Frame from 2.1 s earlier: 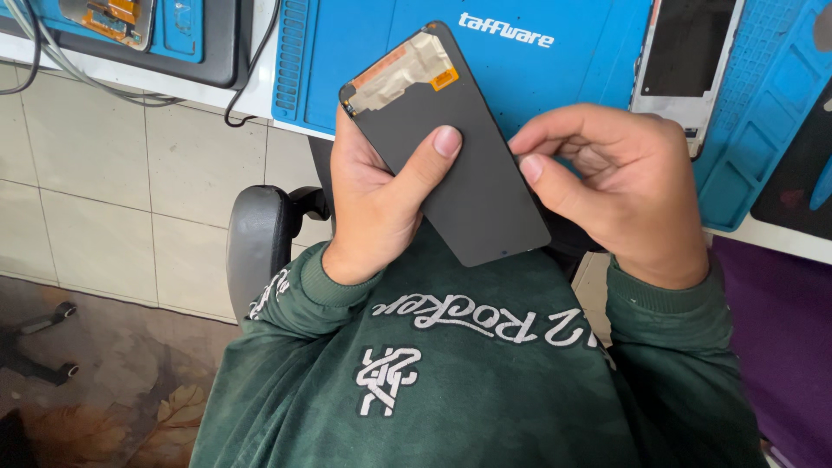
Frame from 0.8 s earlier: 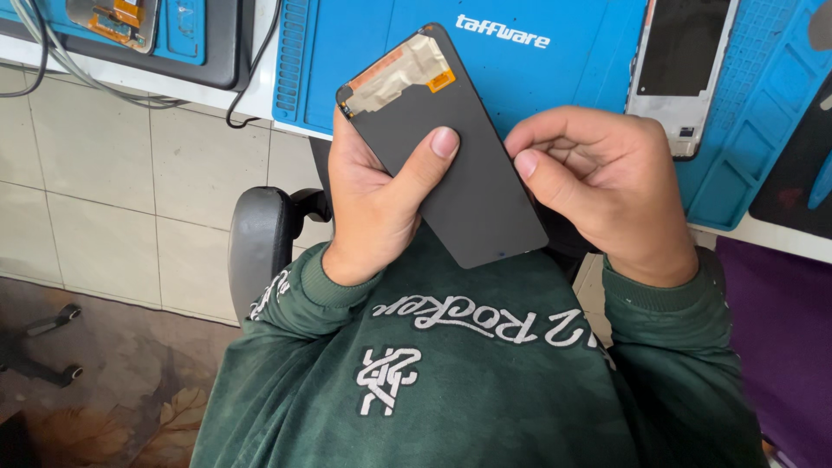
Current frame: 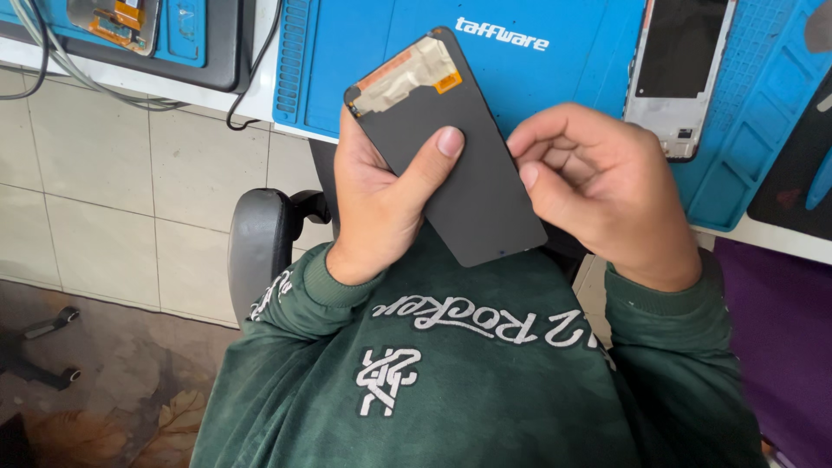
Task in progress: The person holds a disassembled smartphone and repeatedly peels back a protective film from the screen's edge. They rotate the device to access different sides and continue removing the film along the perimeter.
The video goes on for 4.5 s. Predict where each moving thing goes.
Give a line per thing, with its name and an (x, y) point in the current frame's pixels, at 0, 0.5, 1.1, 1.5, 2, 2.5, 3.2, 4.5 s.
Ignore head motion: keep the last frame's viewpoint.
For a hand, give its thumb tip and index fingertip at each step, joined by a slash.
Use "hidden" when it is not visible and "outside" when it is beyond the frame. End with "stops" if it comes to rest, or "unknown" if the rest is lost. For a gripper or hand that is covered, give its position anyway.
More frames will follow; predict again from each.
black phone display panel with foil and orange tab: (446, 147) (442, 144) (424, 118) (422, 123) (426, 118) (422, 96) (412, 74) (419, 85)
left hand: (450, 137)/(417, 82) (446, 134)/(414, 77) (444, 153)/(424, 97) (449, 151)/(432, 104) (451, 146)/(432, 101) (450, 131)/(426, 83) (440, 111)/(416, 67) (451, 127)/(430, 83)
right hand: (527, 169)/(509, 146) (533, 196)/(512, 157) (503, 160)/(488, 134) (505, 163)/(481, 123) (512, 149)/(498, 115) (512, 134)/(508, 90) (543, 157)/(528, 86) (518, 139)/(495, 101)

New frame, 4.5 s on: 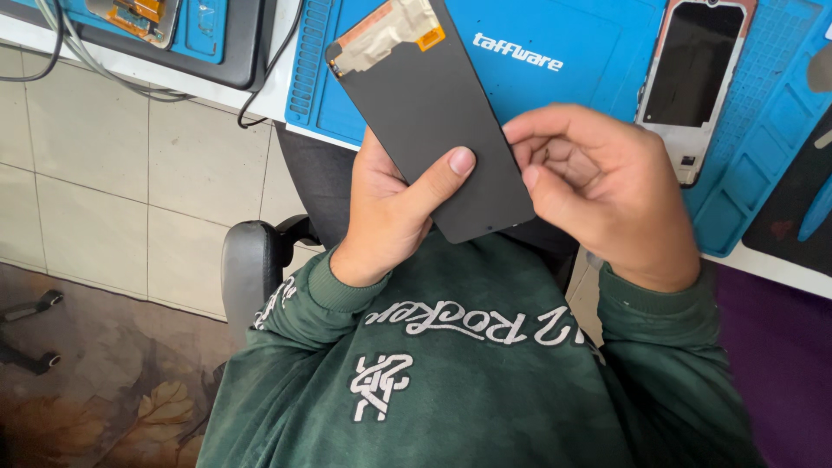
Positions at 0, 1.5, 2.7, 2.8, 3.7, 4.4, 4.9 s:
left hand: (462, 157)/(443, 110) (458, 153)/(437, 112) (459, 154)/(442, 102) (457, 152)/(439, 102) (460, 153)/(440, 106) (451, 142)/(429, 99) (452, 137)/(431, 92)
right hand: (529, 172)/(507, 134) (545, 212)/(507, 155) (587, 164)/(551, 163) (571, 153)/(551, 172) (540, 165)/(529, 158) (535, 185)/(518, 154) (537, 180)/(517, 148)

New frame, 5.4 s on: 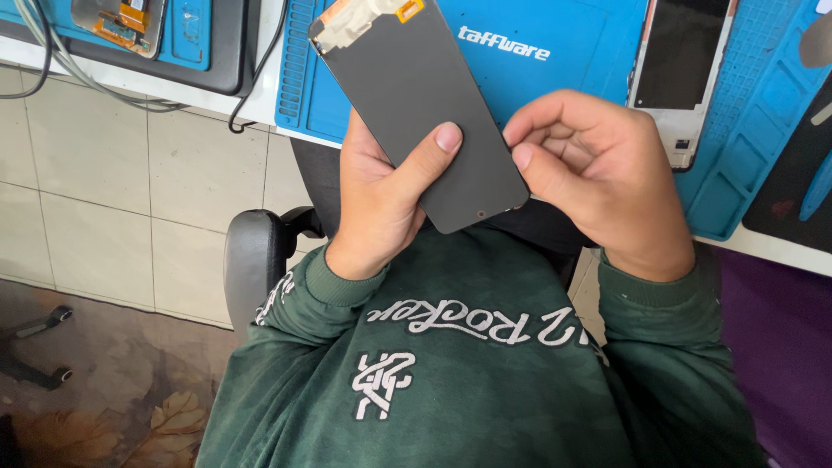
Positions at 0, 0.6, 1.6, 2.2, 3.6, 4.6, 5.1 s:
black phone display panel with foil and orange tab: (420, 100) (410, 101) (395, 106) (387, 109) (381, 107) (383, 108) (396, 132)
left hand: (445, 131)/(423, 87) (436, 123)/(413, 86) (413, 124)/(395, 86) (413, 132)/(387, 93) (410, 129)/(385, 94) (402, 125)/(372, 95) (392, 140)/(397, 114)
right hand: (523, 153)/(506, 136) (526, 174)/(499, 131) (536, 140)/(528, 141) (509, 147)/(495, 143) (513, 174)/(482, 143) (515, 147)/(534, 97) (564, 111)/(545, 122)

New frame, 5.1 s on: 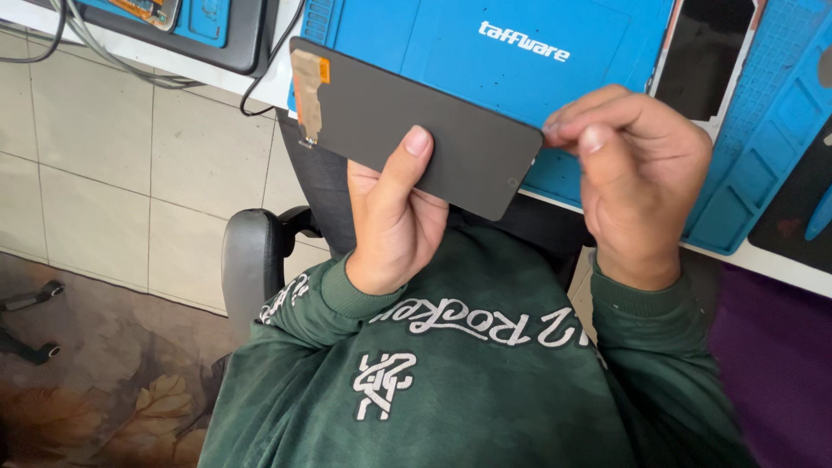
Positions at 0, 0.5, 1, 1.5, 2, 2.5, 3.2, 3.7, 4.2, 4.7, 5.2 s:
black phone display panel with foil and orange tab: (415, 130) (424, 148) (458, 240) (467, 270) (495, 288) (514, 266) (511, 256) (513, 241) stops
left hand: (410, 138)/(416, 111) (424, 150)/(426, 116) (404, 188)/(445, 161) (429, 283)/(462, 255) (460, 300)/(490, 273) (477, 279)/(507, 247) (473, 267)/(500, 237) (472, 254)/(501, 223) (472, 252)/(496, 220) stops
right hand: (590, 119)/(568, 128) (547, 149)/(551, 111) (550, 203)/(525, 167) (605, 163)/(584, 163) (586, 202)/(573, 205) (618, 209)/(642, 151) (566, 164)/(541, 164) (565, 163)/(538, 160) (560, 158)/(537, 156) (566, 167)/(540, 157) (575, 185)/(540, 164)

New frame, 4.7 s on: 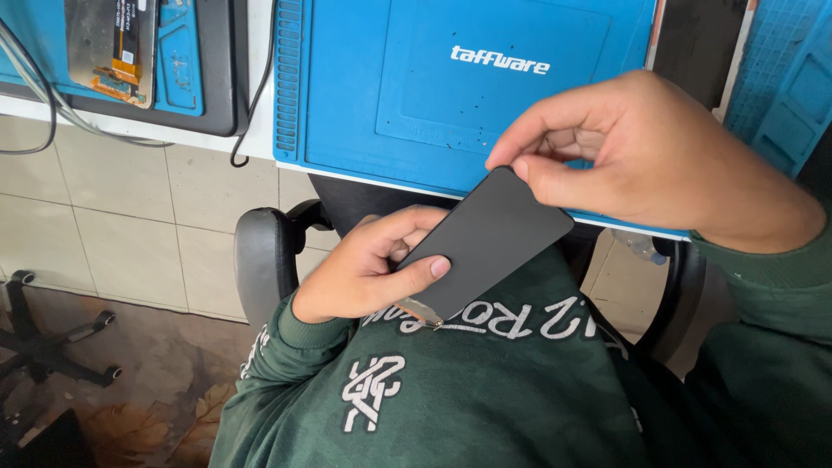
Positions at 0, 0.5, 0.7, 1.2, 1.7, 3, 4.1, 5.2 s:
black phone display panel with foil and orange tab: (480, 247) (480, 248) (481, 249) (485, 250) (480, 252) (214, 256) (398, 203) (502, 241)
left hand: (444, 263)/(464, 228) (443, 264)/(464, 229) (443, 266)/(463, 231) (446, 268)/(469, 232) (439, 265)/(459, 232) (235, 302)/(211, 255) (372, 230)/(370, 174) (470, 263)/(477, 218)
right hand: (522, 170)/(497, 162) (534, 188)/(497, 168) (539, 146)/(518, 159) (513, 173)/(524, 171) (557, 145)/(549, 145) (397, 254)/(388, 169) (524, 293)/(521, 295) (585, 256)/(622, 175)

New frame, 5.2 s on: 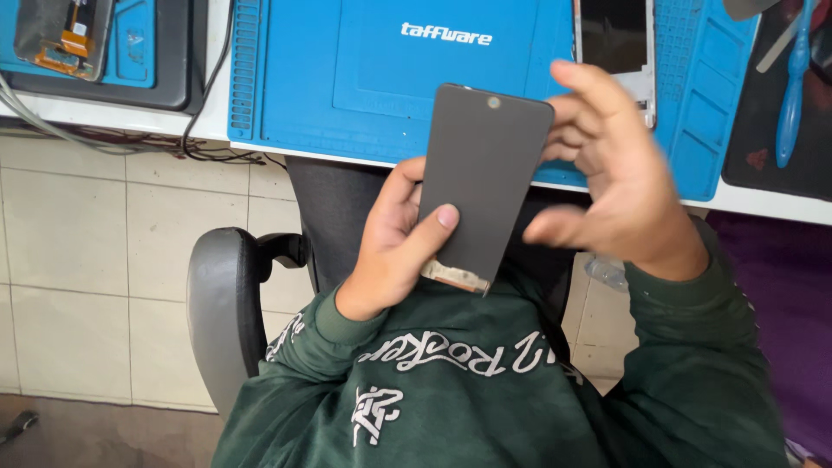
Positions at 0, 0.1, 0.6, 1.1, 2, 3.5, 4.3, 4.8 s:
black phone display panel with foil and orange tab: (480, 186) (497, 192) (484, 189) (495, 200) (486, 191) (508, 256) (489, 197) (497, 241)
left hand: (452, 212)/(454, 167) (464, 224)/(468, 179) (451, 216)/(459, 171) (464, 232)/(469, 171) (468, 219)/(469, 162) (429, 150)/(436, 150) (404, 166)/(407, 142) (426, 175)/(449, 161)
right hand: (561, 173)/(580, 93) (542, 198)/(593, 81) (529, 287)/(494, 209) (493, 255)/(465, 132) (508, 187)/(513, 88) (513, 213)/(505, 191) (512, 227)/(490, 181) (531, 261)/(496, 215)

